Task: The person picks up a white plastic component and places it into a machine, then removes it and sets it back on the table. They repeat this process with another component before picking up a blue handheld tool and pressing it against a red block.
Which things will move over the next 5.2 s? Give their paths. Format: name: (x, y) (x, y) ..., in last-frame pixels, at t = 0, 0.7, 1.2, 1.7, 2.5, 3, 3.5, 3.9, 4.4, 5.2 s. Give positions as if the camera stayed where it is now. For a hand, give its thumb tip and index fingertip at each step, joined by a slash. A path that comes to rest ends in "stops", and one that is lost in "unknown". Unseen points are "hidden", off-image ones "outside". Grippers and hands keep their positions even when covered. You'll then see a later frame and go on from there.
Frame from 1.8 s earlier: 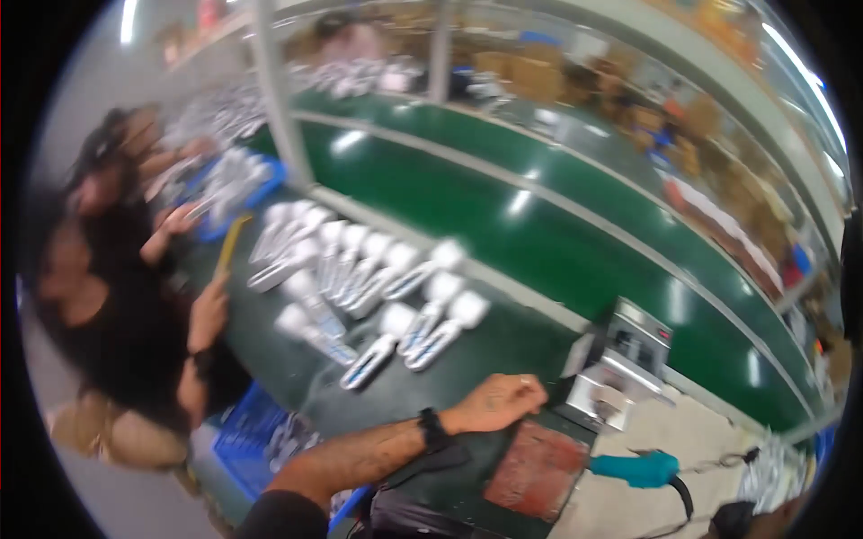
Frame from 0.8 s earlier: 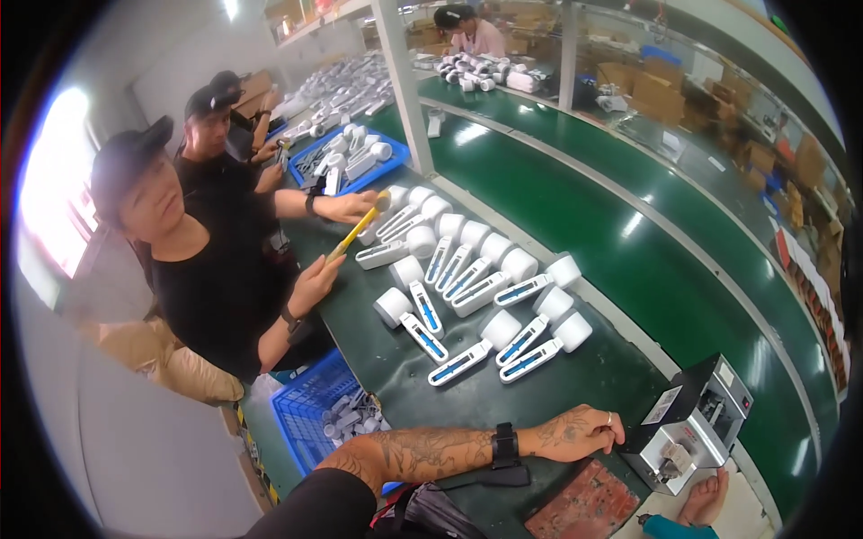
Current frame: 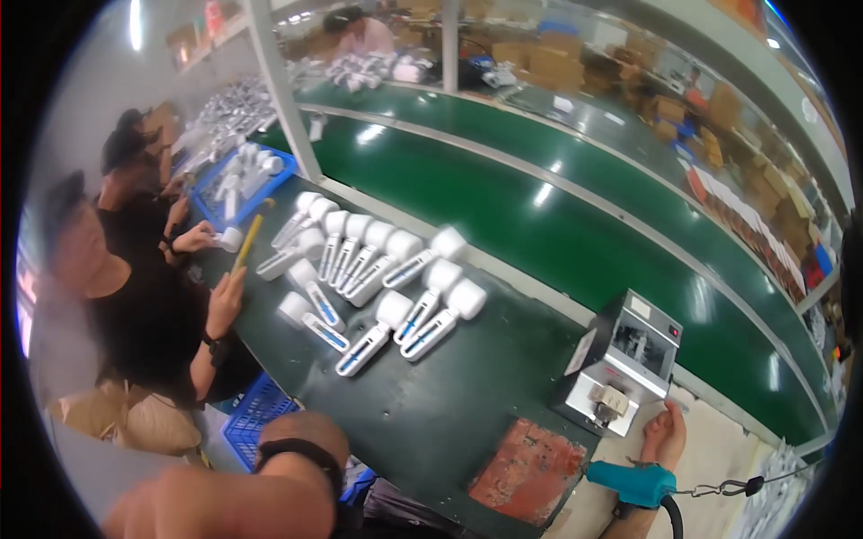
right hand: (677, 404)/(669, 400) (677, 405)/(670, 401) (679, 405)/(668, 400) (680, 402)/(670, 397) (668, 408)/(657, 400) (658, 402)/(648, 396) (654, 402)/(642, 396) (656, 401)/(643, 396) (659, 411)/(648, 405) (664, 400)/(653, 394)

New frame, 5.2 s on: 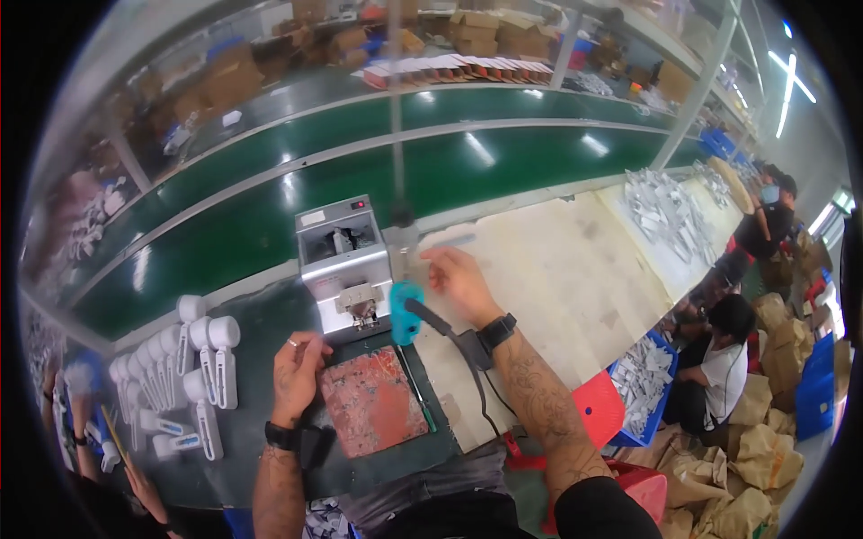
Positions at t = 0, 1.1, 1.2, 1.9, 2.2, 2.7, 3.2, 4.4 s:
right hand: (436, 254)/(424, 259) (473, 243)/(466, 245) (473, 243)/(467, 245) (460, 256)/(457, 258) (461, 253)/(458, 257) (457, 255)/(456, 258) (467, 247)/(462, 252) (461, 253)/(457, 260)

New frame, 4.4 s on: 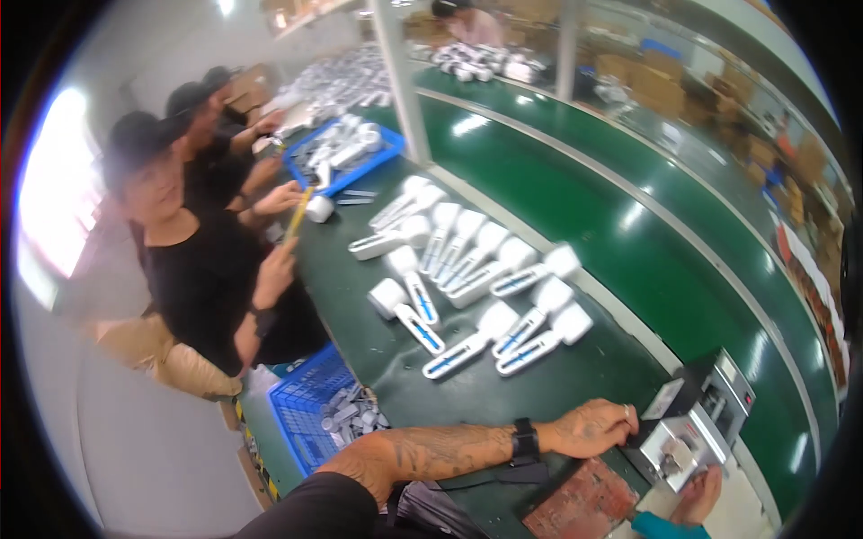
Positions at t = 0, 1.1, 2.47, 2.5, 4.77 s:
left hand: (625, 427)/(629, 430) (601, 355)/(625, 387) (625, 417)/(617, 427) (625, 418)/(617, 428) (620, 417)/(623, 419)

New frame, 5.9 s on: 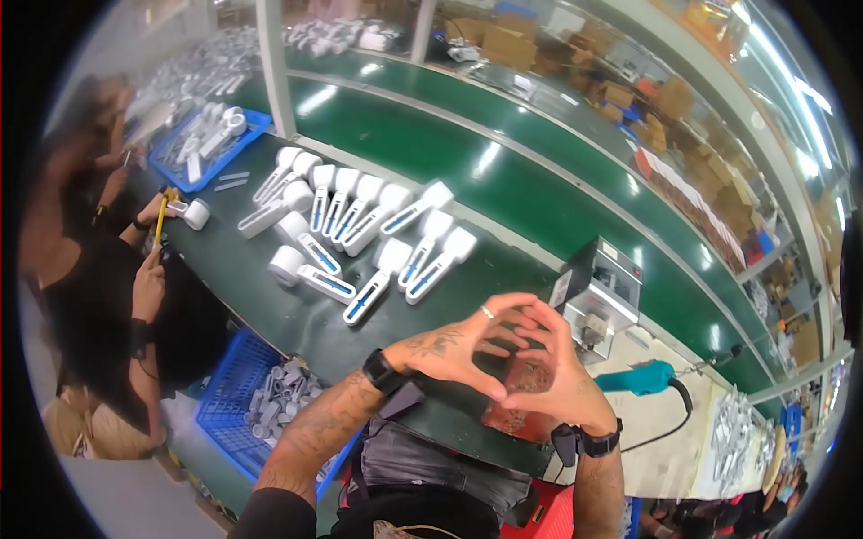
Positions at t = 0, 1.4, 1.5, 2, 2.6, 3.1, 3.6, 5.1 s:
left hand: (500, 400)/(531, 297) (537, 338)/(533, 337) (535, 338)/(532, 336) (540, 323)/(533, 326) (546, 318)/(538, 319) (543, 327)/(536, 325) stops
right hand: (505, 406)/(539, 303) outside/(656, 518) (714, 509)/(708, 482) (651, 322)/(636, 322) (628, 332)/(617, 322) (619, 334)/(613, 326) (620, 334)/(613, 326) unknown

